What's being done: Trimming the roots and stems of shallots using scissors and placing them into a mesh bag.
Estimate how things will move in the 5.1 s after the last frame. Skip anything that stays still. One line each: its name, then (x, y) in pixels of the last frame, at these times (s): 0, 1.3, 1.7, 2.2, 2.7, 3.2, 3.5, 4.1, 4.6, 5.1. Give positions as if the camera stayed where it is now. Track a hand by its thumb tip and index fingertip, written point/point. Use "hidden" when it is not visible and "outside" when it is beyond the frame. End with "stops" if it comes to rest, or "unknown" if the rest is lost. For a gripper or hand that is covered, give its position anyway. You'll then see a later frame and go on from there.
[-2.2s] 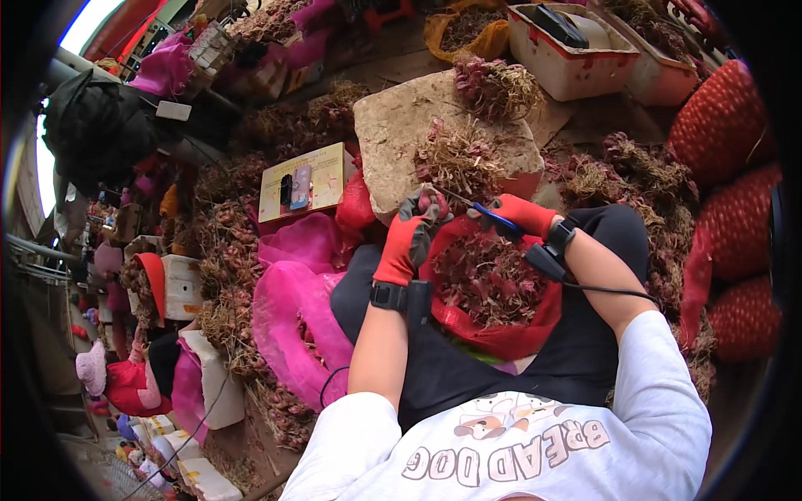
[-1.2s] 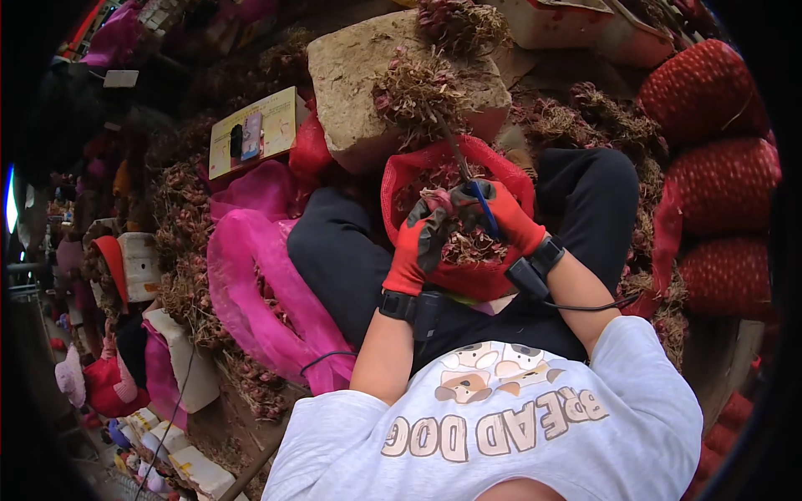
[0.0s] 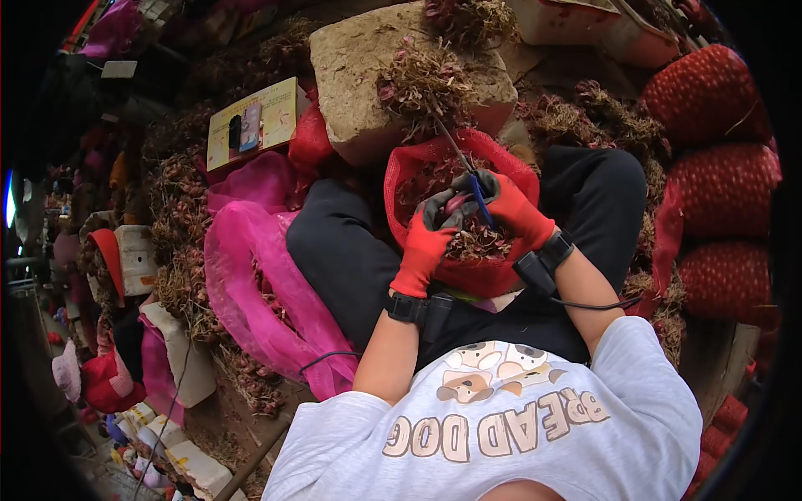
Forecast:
blue-handled scissors: (472, 177) (468, 175) (472, 172) (455, 186) (488, 168) (470, 212) (469, 210) (495, 211) stops
small handful of shallots: (456, 204) (454, 214) (447, 202) (434, 199) (432, 190) (411, 181) (415, 184) (421, 186) (434, 200) (442, 204)
left hand: (459, 218)/(454, 193) (463, 222)/(459, 204) (435, 206)/(440, 192) (418, 199)/(434, 197) (416, 193)/(419, 179) (412, 195)/(406, 174) (422, 196)/(406, 175) (393, 192)/(410, 186) (423, 193)/(438, 194) (428, 198)/(440, 201)
right hand: (463, 208)/(458, 191) (467, 197)/(470, 197) (470, 191)/(468, 189) (454, 207)/(452, 201) (480, 184)/(475, 182) (478, 229)/(485, 219) (474, 228)/(484, 220) (494, 230)/(510, 218) (503, 232)/(512, 217) (499, 237)/(509, 222)

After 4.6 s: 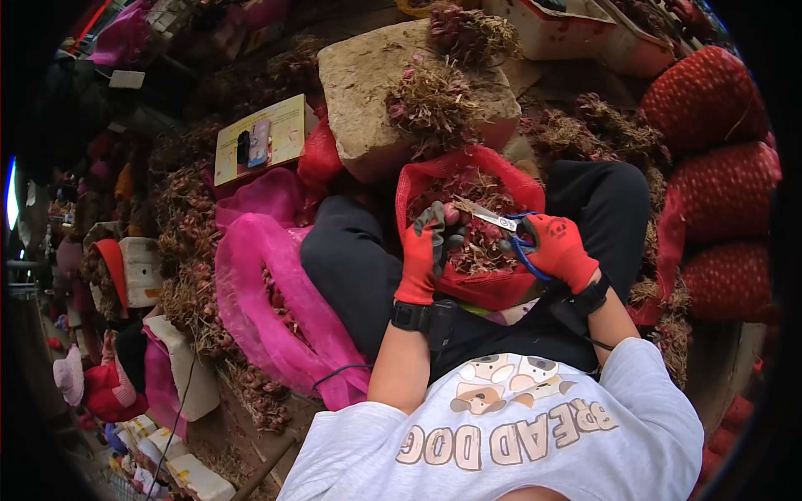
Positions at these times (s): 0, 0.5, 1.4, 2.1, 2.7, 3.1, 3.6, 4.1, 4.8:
small handful of shallots: (446, 214) (453, 218) (450, 212) (438, 201) (441, 194) (447, 197) (442, 206) stops
left hand: (435, 207)/(450, 208) (440, 212)/(451, 215) (441, 210)/(444, 201) (447, 214)/(435, 202) (434, 206)/(422, 190) (421, 200)/(433, 188) (433, 206)/(425, 187) (444, 210)/(430, 191) (451, 214)/(434, 191)
right hand: (512, 244)/(520, 229) (508, 249)/(518, 235) (515, 248)/(523, 234) (499, 247)/(513, 238) (490, 252)/(493, 270) (497, 246)/(504, 241) (501, 242)/(519, 233) (505, 243)/(520, 231) (504, 242)/(512, 237)

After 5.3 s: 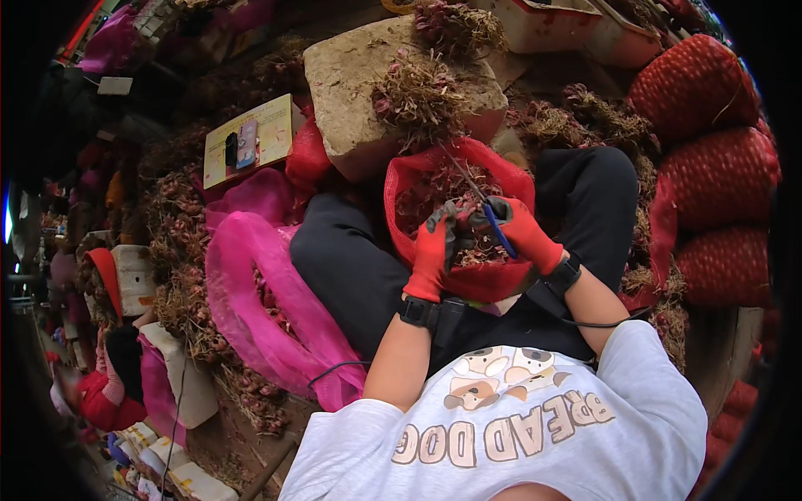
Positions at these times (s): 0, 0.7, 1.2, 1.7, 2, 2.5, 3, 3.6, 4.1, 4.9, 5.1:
blue-handled scissors: (485, 203) (498, 196) (488, 201) (478, 204) (484, 207) (490, 205) (480, 211) (499, 212) (501, 205) (488, 210) (480, 224)
small handful of shallots: (455, 220) (474, 223) (471, 225) (466, 217) (460, 223) (474, 228) (468, 227) (467, 226) (472, 224) (472, 222) (456, 224)
left hand: (452, 211)/(462, 209) (471, 226)/(472, 215) (475, 242)/(469, 222) (470, 237)/(462, 225) (457, 218)/(460, 215) (485, 241)/(482, 225) (482, 237)/(478, 226) (471, 220)/(476, 220) (483, 221)/(478, 212) (479, 229)/(477, 219) (470, 224)/(469, 219)
right hand: (479, 224)/(475, 213) (483, 210)/(483, 208) (477, 216)/(481, 207) (475, 220)/(480, 209) (477, 221)/(477, 207) (482, 224)/(485, 210) (479, 225)/(479, 213) (492, 219)/(491, 206) (492, 214)/(492, 193) (484, 225)/(485, 213) (484, 228)/(483, 214)

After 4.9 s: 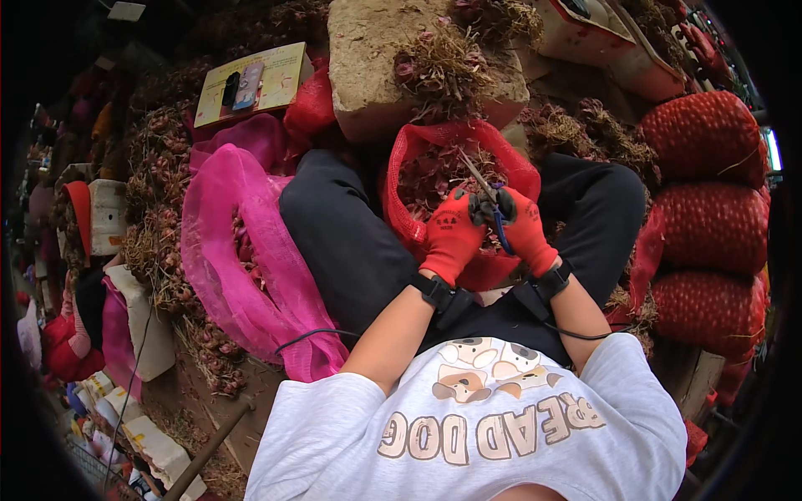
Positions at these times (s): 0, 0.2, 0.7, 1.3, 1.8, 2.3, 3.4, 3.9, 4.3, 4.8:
blue-handled scissors: (493, 198) (483, 210) (520, 192) (498, 183) (490, 176) (498, 174) (540, 77) (525, 66) (469, 76) (480, 66)
small handful of shallots: (474, 207) (454, 206) (476, 204) (469, 206) (233, 248) hidden hidden hidden hidden hidden
shallot bundle with dry stems: (442, 68) (442, 68) (442, 68) (442, 68) (442, 68) (442, 68) (438, 64) (436, 51) (437, 59) (421, 66)
pink mesh bag: (248, 245) (248, 245) (248, 245) (248, 245) (248, 245) (256, 291) (241, 174) stops
left hand: (480, 215)/(480, 205) (469, 208)/(468, 203) (469, 196)/(477, 185) (468, 206)/(471, 183) (236, 264)/(212, 251) (235, 398)/(229, 394) (493, 75)/(483, 55) (407, 37)/(415, 21) (395, 60)/(391, 42) (366, 53)/(372, 52)
right hand: (486, 212)/(489, 200) (487, 215)/(489, 201) (499, 200)/(497, 187) (488, 199)/(487, 189) (485, 191)/(479, 184) (491, 191)/(493, 182) (544, 96)/(555, 96) (523, 82)/(524, 80) (474, 80)/(469, 103) (476, 69)/(465, 98)

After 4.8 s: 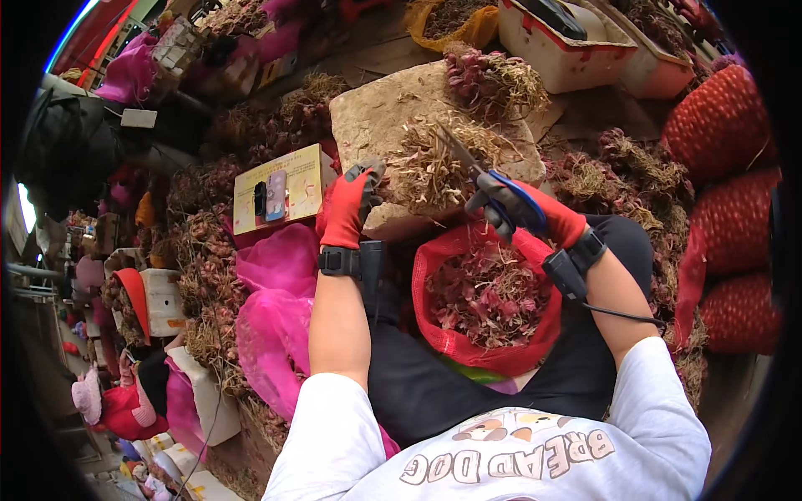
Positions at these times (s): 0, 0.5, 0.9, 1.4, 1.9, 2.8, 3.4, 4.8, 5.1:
blue-handled scissors: (484, 173) (444, 192) (455, 157) (517, 242) (529, 255) (514, 276) (542, 317) (535, 323) (528, 317)
shallot bundle with dry stems: (432, 163) (453, 158) (459, 140) stops
small handful of shallots: hidden (390, 193) (411, 188) (488, 279) (496, 290) (475, 278) (488, 293) (480, 294) (481, 291)
left hand: (373, 169)/(380, 164) (384, 166)/(391, 171) (398, 183)/(408, 172) (483, 298)/(490, 268) (476, 298)/(483, 289) (476, 288)/(478, 274) (478, 311)/(474, 286) (486, 303)/(475, 277) (492, 306)/(473, 274)
right hand: (479, 182)/(474, 211) (440, 197)/(449, 226) (454, 165)/(446, 173) (507, 273)/(503, 266) (516, 282)/(516, 280) (504, 298)/(508, 291) (543, 337)/(558, 319) (525, 346)/(536, 332) (526, 340)/(545, 327)

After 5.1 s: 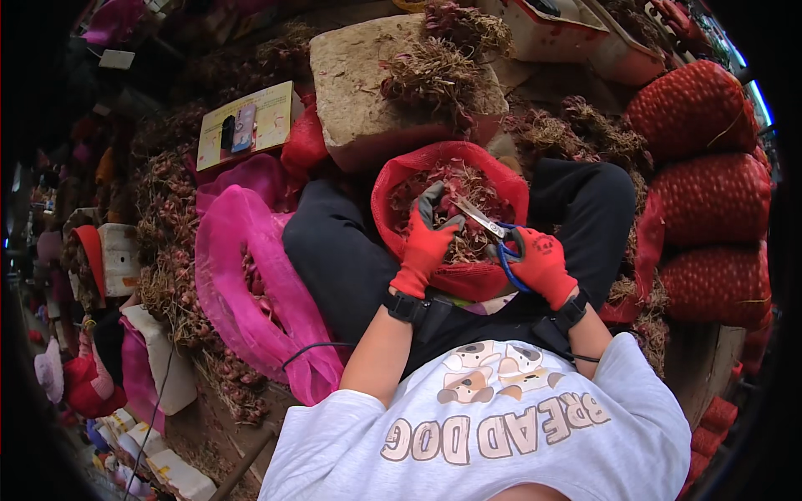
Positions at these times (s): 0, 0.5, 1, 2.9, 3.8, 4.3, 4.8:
blue-handled scissors: (495, 229) (495, 236) (479, 190) (484, 228) (466, 186) (484, 181) (462, 202)
small handful of shallots: (447, 203) (445, 205) (460, 212) (425, 196) (452, 209) (452, 203) (447, 214)
left hand: (459, 218)/(440, 186) (454, 217)/(441, 190) (465, 225)/(459, 201) (411, 192)/(426, 187) (439, 216)/(447, 207) (439, 203)/(448, 198) (434, 207)/(447, 206)
right hand: (495, 252)/(513, 242) (491, 254)/(503, 248) (476, 218)/(478, 201) (493, 242)/(500, 233) (462, 211)/(458, 193) (475, 199)/(466, 198) (456, 216)/(458, 202)

